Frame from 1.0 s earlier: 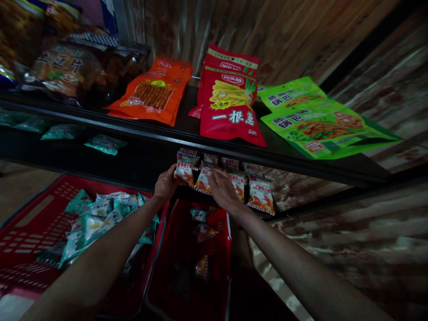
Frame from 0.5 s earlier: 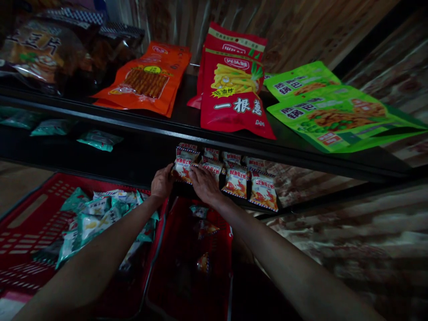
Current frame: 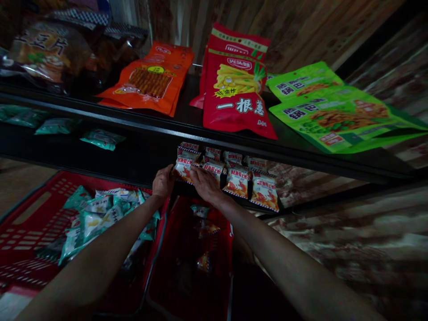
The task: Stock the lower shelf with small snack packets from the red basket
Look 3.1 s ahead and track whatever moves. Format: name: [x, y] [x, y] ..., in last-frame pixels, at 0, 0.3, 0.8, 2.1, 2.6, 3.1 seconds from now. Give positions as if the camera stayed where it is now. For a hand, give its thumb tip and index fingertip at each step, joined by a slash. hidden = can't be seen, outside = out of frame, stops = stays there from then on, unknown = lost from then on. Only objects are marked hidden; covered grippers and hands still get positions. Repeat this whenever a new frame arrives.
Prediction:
left hand: [174, 175]/[172, 165] [174, 175]/[173, 166] [172, 178]/[174, 170] outside outside/[167, 305] unknown
right hand: [192, 173]/[187, 170] [194, 173]/[189, 169] [210, 175]/[200, 174] [219, 284]/[206, 257] [186, 270]/[181, 247] [165, 251]/[167, 235]

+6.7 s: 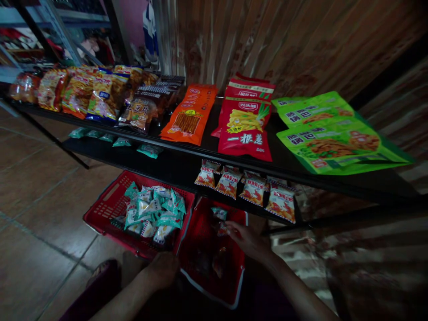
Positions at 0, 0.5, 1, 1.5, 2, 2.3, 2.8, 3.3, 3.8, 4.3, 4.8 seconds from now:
right hand: [227, 229]/[222, 223] [231, 219]/[225, 215] [237, 221]/[231, 215] [227, 236]/[219, 227] [224, 227]/[218, 220] [223, 230]/[217, 221] [229, 235]/[222, 228] [221, 238]/[215, 228] [224, 221]/[218, 214] [239, 230]/[234, 222] [223, 228]/[217, 223]

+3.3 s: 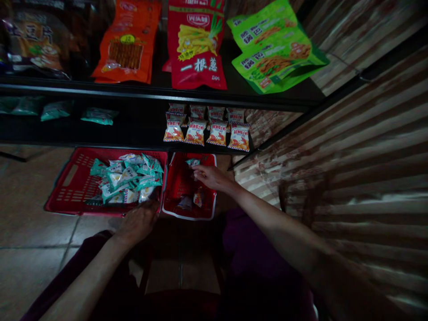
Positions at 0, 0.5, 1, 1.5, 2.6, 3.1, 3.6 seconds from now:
left hand: [155, 214]/[160, 207] [151, 203]/[159, 198] [145, 186]/[152, 183] [127, 210]/[137, 202] [142, 207]/[152, 202] [122, 192]/[129, 195] unknown
right hand: [195, 174]/[189, 169] [196, 161]/[190, 158] [208, 164]/[204, 160] [194, 165]/[189, 164] [189, 170]/[184, 167] [178, 166]/[177, 163] [172, 178]/[170, 172]

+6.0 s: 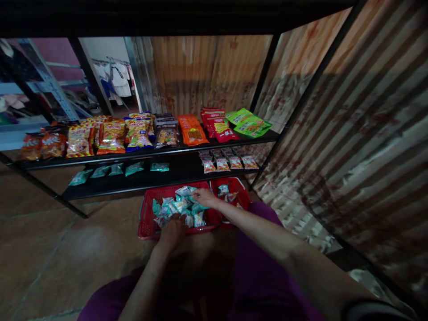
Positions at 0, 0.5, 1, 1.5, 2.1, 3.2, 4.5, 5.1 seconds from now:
left hand: [184, 226]/[185, 217] [205, 210]/[207, 206] [189, 206]/[192, 207] [186, 202]/[188, 202] [188, 205]/[190, 205] [195, 221]/[199, 217] [182, 220]/[186, 217] [190, 207]/[195, 205]
right hand: [193, 197]/[190, 198] [212, 198]/[208, 199] [197, 191]/[193, 190] [200, 187]/[197, 187] [207, 187]/[203, 187] [206, 188]/[201, 187] [201, 192]/[198, 191] [213, 183]/[210, 184]

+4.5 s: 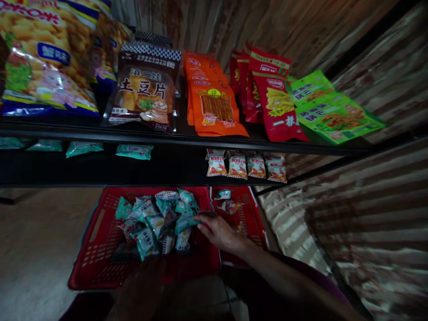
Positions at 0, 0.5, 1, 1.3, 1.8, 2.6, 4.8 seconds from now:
white and orange shrimp snack packet: [230, 207] [230, 207] [230, 207] [230, 207] [230, 207] [230, 207] [199, 204]
left hand: [153, 285]/[163, 263] [174, 249]/[183, 238] [163, 274]/[172, 252] [163, 282]/[173, 256] unknown
right hand: [200, 226]/[192, 221] [222, 206]/[214, 203] [211, 221]/[205, 218] [209, 228]/[202, 223] [215, 267]/[205, 259] [215, 259]/[206, 250] [228, 225]/[222, 222]

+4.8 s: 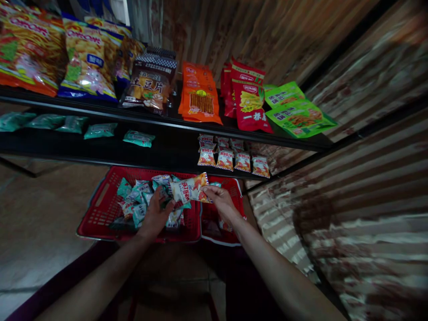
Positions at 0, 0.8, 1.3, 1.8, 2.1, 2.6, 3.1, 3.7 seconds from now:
white and orange shrimp snack packet: [191, 190] [183, 198] [172, 205] [177, 228] [179, 222] [187, 205] [188, 204] [193, 202]
left hand: [174, 201]/[164, 188] [158, 197]/[156, 195] unknown
right hand: [203, 188]/[201, 189] [191, 211]/[192, 210] [182, 232]/[178, 233] [193, 208]/[190, 204] [196, 204]/[194, 205] [206, 194]/[207, 195] [208, 193]/[208, 194] [211, 190]/[212, 191]

